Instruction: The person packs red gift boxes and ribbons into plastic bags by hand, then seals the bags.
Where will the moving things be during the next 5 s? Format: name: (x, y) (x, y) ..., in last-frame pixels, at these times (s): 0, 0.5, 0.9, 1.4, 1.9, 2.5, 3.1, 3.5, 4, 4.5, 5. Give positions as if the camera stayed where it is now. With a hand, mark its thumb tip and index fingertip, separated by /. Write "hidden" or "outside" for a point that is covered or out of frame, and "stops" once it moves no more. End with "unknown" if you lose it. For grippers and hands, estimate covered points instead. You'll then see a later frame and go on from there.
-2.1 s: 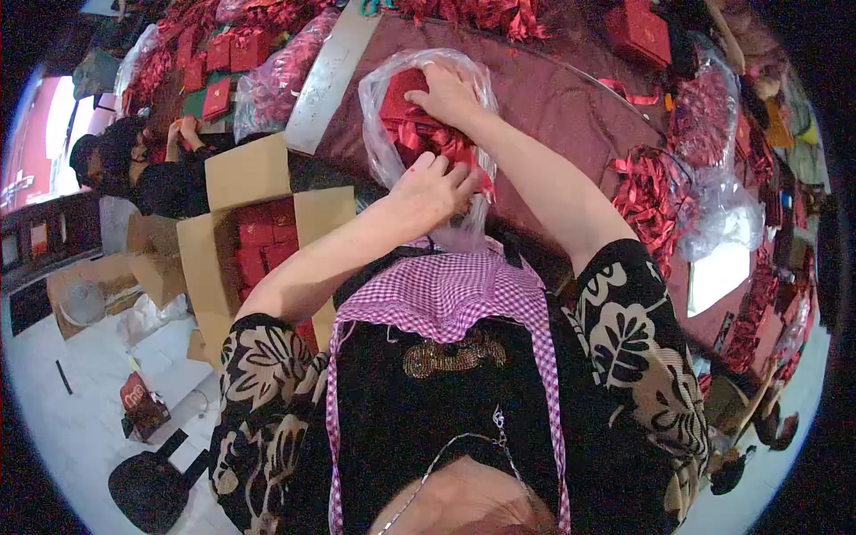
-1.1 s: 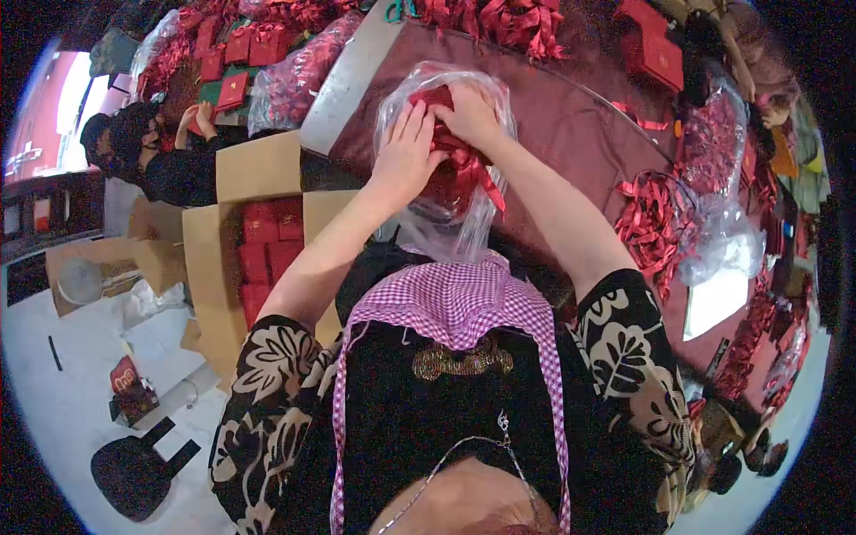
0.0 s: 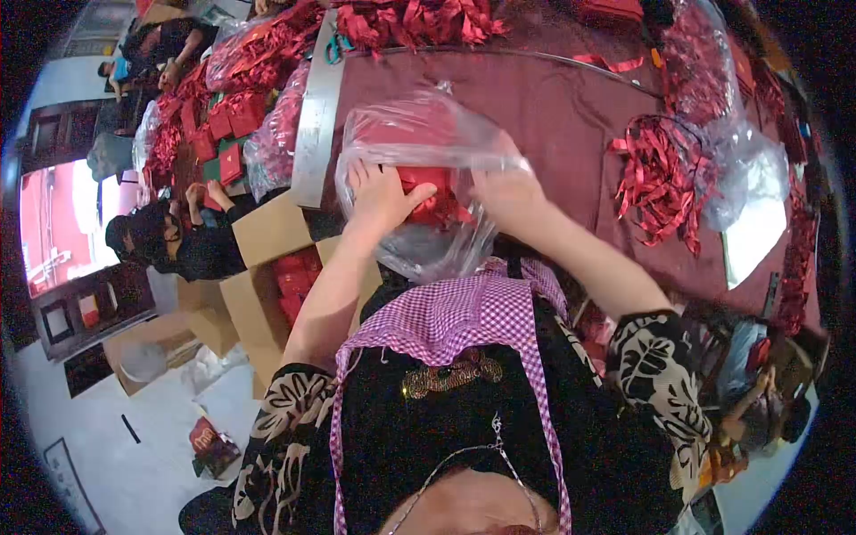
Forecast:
clear plastic bag: (428, 181) (405, 149) (403, 157) (395, 170) (400, 175) (399, 169) (375, 166) (389, 173) (398, 168) stops
stack of red gift bags with ribbons: (420, 163) (411, 154) (396, 171) (396, 181) (397, 182) (397, 175) (374, 174) (389, 173) (395, 167) stops
left hand: (431, 189)/(380, 147) (427, 187)/(371, 144) (418, 194)/(366, 155) (419, 199)/(367, 159) (423, 201)/(373, 161) (407, 197)/(369, 158) (429, 195)/(387, 153) (421, 207)/(362, 162) (426, 202)/(365, 161) (429, 198)/(365, 153) (429, 199)/(363, 154)
right hand: (475, 177)/(469, 146) (403, 79)/(406, 61) (368, 152)/(363, 143) (382, 151)/(389, 143) (399, 159)/(395, 153) (420, 148)/(422, 143) (364, 174)/(345, 159) (203, 451)/(203, 385) unknown

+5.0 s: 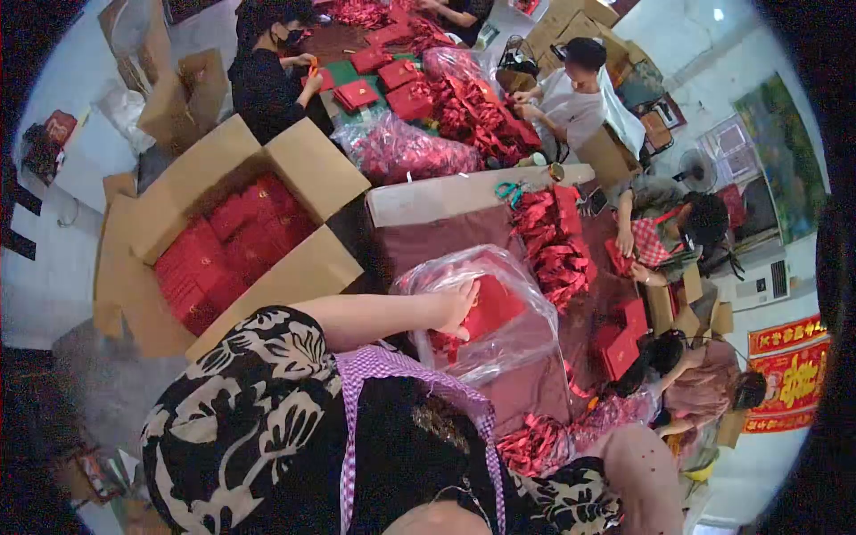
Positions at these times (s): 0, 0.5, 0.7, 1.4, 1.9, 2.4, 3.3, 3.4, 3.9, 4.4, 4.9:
clear plastic bag: (481, 310) (480, 310) (480, 310) (480, 309) (480, 310) (479, 307) (481, 310) (476, 307) (464, 310) (482, 321) (462, 307)
stack of red gift bags with ribbons: (481, 308) (482, 308) (481, 306) (482, 305) (483, 307) (483, 306) (483, 308) (483, 308) (482, 321) (478, 315) (461, 297)
stack of red gift bags with ribbons: hidden hidden hidden hidden hidden hidden (399, 152) (399, 152) (410, 207) (464, 299) (507, 375)
left hand: (463, 339)/(476, 279) (464, 341)/(475, 279) (465, 341)/(474, 281) (465, 339)/(476, 282) (465, 337)/(477, 282) (467, 339)/(476, 283) (469, 341)/(474, 286) (469, 343)/(473, 290) (477, 350)/(481, 306) (472, 344)/(481, 292) (449, 317)/(462, 266)

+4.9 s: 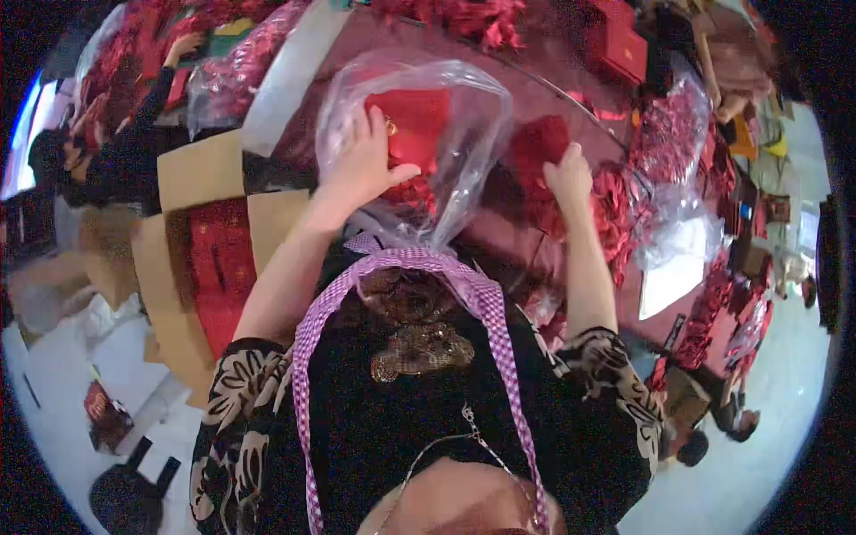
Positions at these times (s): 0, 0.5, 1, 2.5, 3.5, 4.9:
clear plastic bag: (415, 147) (424, 144) (434, 140) (455, 114) (432, 115) (409, 140)
stack of red gift bags with ribbons: (404, 138) (413, 134) (422, 131) (445, 110) (437, 103) hidden
stack of red gift bags with ribbons: (542, 163) (544, 163) (592, 160) (669, 153) (520, 137) (475, 143)
right hand: (558, 156)/(575, 148) (547, 162)/(569, 148) (598, 153)/(599, 144) (709, 171)/(710, 131) (535, 113)/(503, 98) (470, 119)/(425, 114)

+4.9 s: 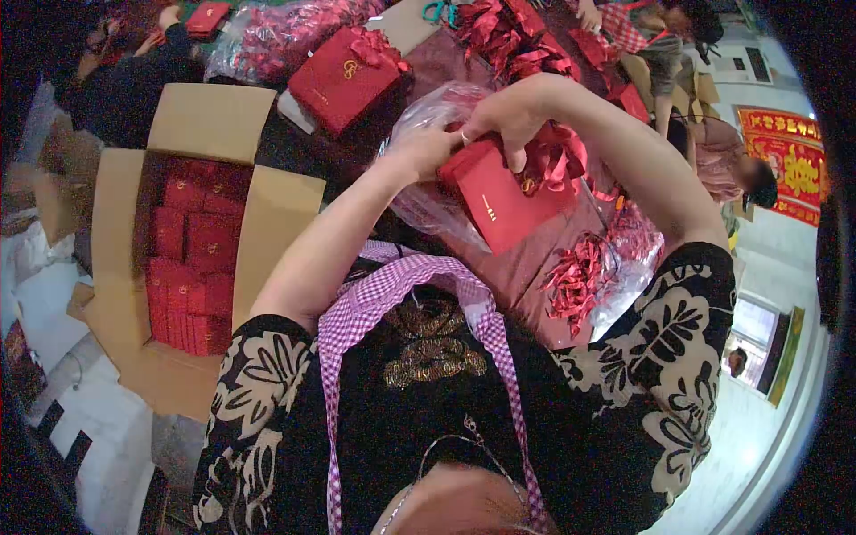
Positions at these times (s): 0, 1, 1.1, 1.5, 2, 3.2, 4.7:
clear plastic bag: (435, 167) (432, 180) (432, 174) (437, 174) (437, 182) (467, 167) (415, 121)
stack of red gift bags with ribbons: (511, 187) (498, 178) (498, 174) (482, 175) (478, 172) (464, 163) (462, 166)
left hand: (458, 154)/(468, 125) (472, 163)/(476, 122) (472, 161)/(479, 118) (452, 166)/(449, 137) (448, 160)/(435, 126) (443, 170)/(433, 117) (438, 175)/(402, 149)
right hand: (519, 167)/(475, 149) (497, 165)/(431, 147) (498, 162)/(433, 145) (478, 155)/(421, 136) (476, 138)/(441, 116) (561, 163)/(558, 127) (430, 49)/(426, 39)

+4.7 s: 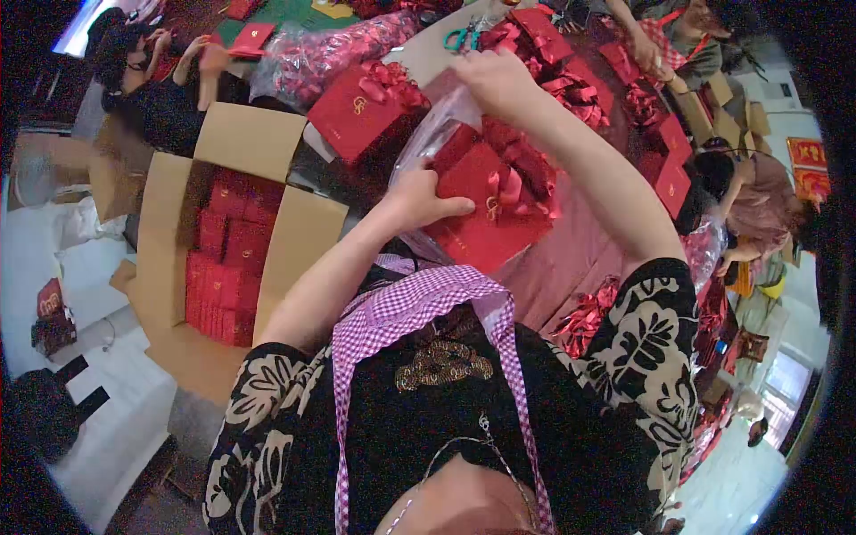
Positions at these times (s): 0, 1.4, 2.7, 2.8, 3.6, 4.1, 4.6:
clear plastic bag: (448, 154) (480, 164) (505, 179) (497, 178) (499, 179) (497, 185) (495, 176)
stack of red gift bags with ribbons: (492, 201) (490, 197) (485, 178) (490, 183) (494, 182) (494, 190) (496, 192)
left hand: (467, 208)/(437, 179) (469, 195)/(467, 183) (468, 174)/(461, 161) (475, 177)/(467, 147) (479, 185)/(473, 139) (480, 180)/(476, 139) (482, 197)/(466, 151)
right hand: (464, 84)/(460, 73) (520, 101)/(521, 104) (580, 212)/(580, 208) (588, 212)/(590, 205) (552, 124)/(548, 125) (496, 165)/(514, 132) (490, 166)/(504, 135)

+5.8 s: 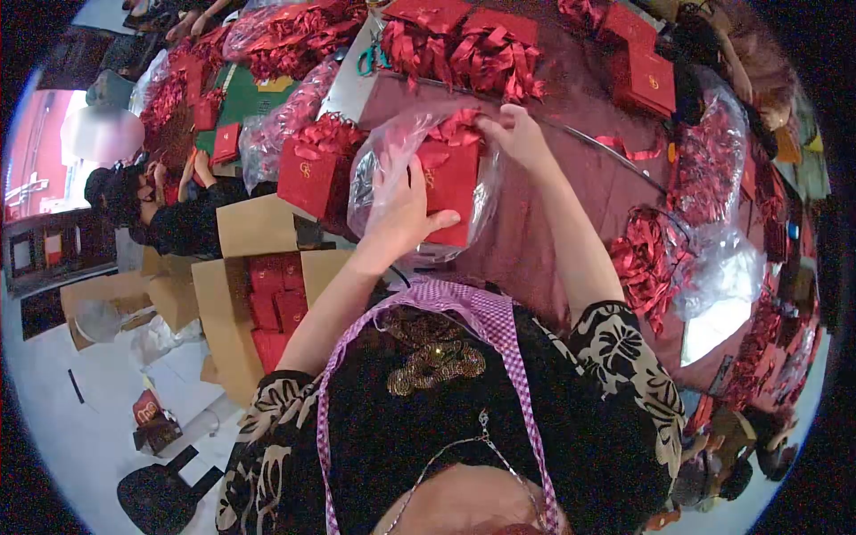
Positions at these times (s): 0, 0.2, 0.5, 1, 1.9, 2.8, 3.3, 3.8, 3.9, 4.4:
clear plastic bag: (425, 181) (431, 181) (437, 159) (430, 156) (423, 181) (399, 231) (471, 180) (471, 176) (465, 179) (401, 219)
stack of red gift bags with ribbons: (439, 185) (439, 185) (434, 182) (431, 183) (431, 190) (442, 222) (483, 192) (475, 193) (476, 194) (455, 209)
left hand: (454, 218)/(410, 152) (452, 215)/(406, 153) (452, 214)/(403, 153) (447, 213)/(399, 154) (443, 225)/(395, 169) (464, 263)/(422, 179) (507, 228)/(440, 151) (500, 232)/(437, 162) (494, 233)/(433, 162) (478, 226)/(416, 178)
right hand: (489, 120)/(500, 107) (489, 127)/(493, 130) (517, 111)/(518, 107) (483, 168)/(463, 138) (457, 202)/(449, 172) (254, 201)/(246, 187) (218, 367)/(204, 342) (242, 360)/(230, 339) (235, 332)/(225, 308) (299, 184)/(267, 174)

